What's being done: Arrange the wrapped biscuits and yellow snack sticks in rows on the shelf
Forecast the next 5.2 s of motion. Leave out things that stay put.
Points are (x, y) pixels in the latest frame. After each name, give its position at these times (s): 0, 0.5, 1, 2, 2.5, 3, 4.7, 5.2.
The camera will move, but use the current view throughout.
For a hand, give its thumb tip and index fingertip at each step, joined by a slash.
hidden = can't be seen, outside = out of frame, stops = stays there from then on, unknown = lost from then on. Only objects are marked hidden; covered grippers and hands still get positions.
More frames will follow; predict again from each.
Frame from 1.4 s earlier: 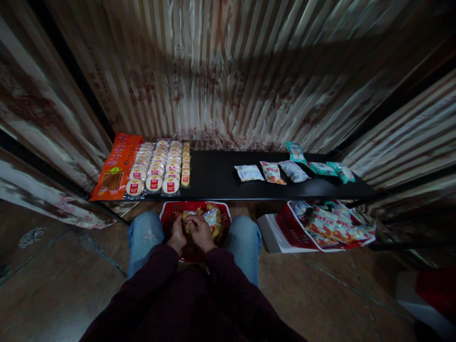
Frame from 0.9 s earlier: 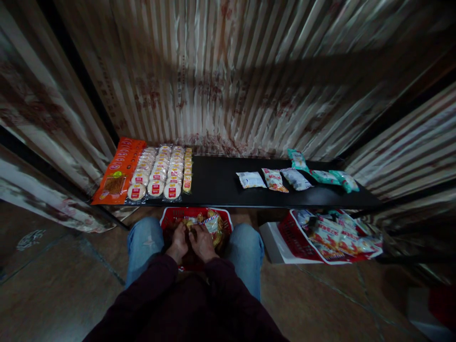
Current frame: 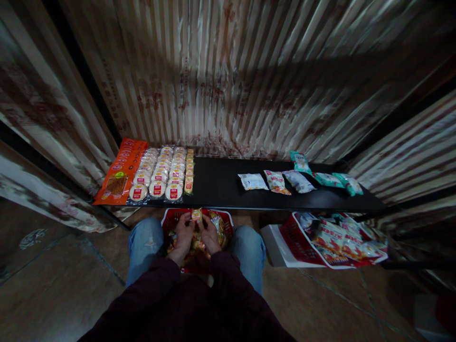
small yellow wrapped snack: (197, 216) (195, 205) (192, 192) (190, 194) stops
left hand: (193, 223)/(190, 215) (193, 215)/(191, 206) (189, 201)/(190, 194) (184, 203)/(188, 194) (185, 206)/(190, 196) (184, 207)/(189, 196) (190, 253)/(192, 238) (195, 244)/(198, 233)
right hand: (198, 220)/(198, 215) (197, 208)/(198, 202) (193, 198)/(194, 191) (192, 196)/(193, 189) (191, 196)/(193, 189) (192, 199)/(193, 190) (201, 237)/(200, 230) (202, 235)/(202, 228)

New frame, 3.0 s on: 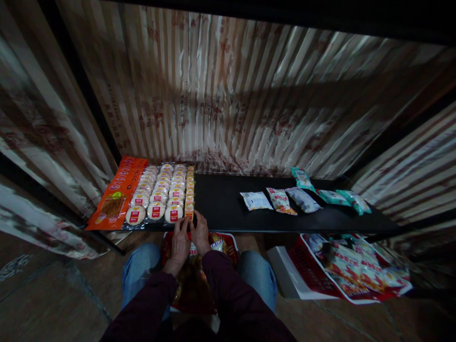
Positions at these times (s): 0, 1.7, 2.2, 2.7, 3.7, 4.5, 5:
left hand: (184, 231)/(190, 218) (191, 286)/(193, 266) (196, 274)/(199, 260) (195, 271)/(200, 260) (194, 263)/(191, 257) (194, 259)/(193, 254) (195, 263)/(194, 258)
right hand: (192, 221)/(193, 211) (202, 266)/(201, 257) (203, 263)/(203, 254) (210, 254)/(204, 255) unknown

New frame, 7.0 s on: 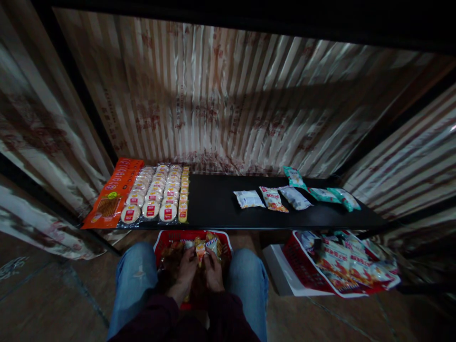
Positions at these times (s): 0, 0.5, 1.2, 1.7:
small yellow wrapped snack: (200, 251) (203, 240) (206, 222) (206, 204)
left hand: (200, 256)/(198, 249) (199, 246)/(200, 240) (202, 229)/(204, 222) (203, 211)/(203, 205)
right hand: (206, 254)/(203, 249) (206, 246)/(207, 238) (208, 226)/(209, 219) (206, 210)/(209, 202)

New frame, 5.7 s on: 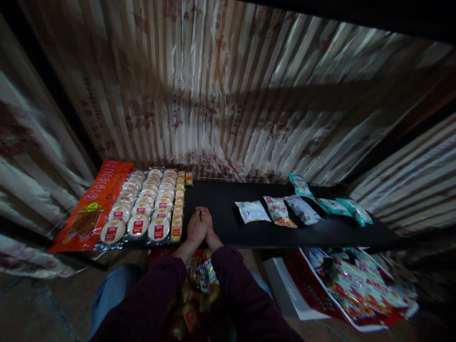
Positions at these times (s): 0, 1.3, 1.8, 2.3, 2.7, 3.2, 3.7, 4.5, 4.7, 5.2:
small yellow wrapped snack: hidden hidden hidden hidden (179, 272) (188, 279) (187, 278) (190, 274) stops
right hand: (200, 214)/(193, 210) (196, 295)/(192, 284) (192, 296)/(186, 282) (187, 286)/(184, 269) (183, 279)/(183, 268) (197, 278)/(199, 274) (196, 283)/(193, 280) (194, 287)/(194, 282) (196, 287)/(194, 281) (198, 285)/(195, 275)

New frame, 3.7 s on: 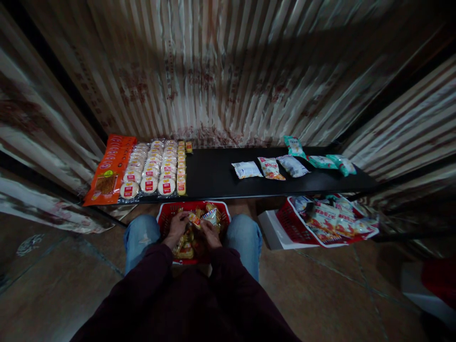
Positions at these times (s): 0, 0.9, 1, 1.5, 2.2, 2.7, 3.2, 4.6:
left hand: (188, 218)/(189, 214) (195, 221)/(193, 214) (195, 221)/(194, 213) (195, 219)/(193, 214) (197, 220)/(197, 219) (197, 220)/(196, 218) (193, 221)/(194, 221) (198, 221)/(199, 220)

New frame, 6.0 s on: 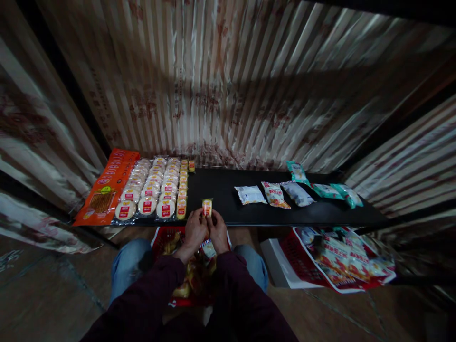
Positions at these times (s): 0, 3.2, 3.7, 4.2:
small yellow wrapped snack: (207, 208) (193, 171) stops
left hand: (202, 218)/(204, 211) (200, 178)/(200, 174) unknown
right hand: (209, 216)/(209, 210) (196, 178)/(194, 171) (200, 184)/(195, 179) (201, 198)/(196, 195)

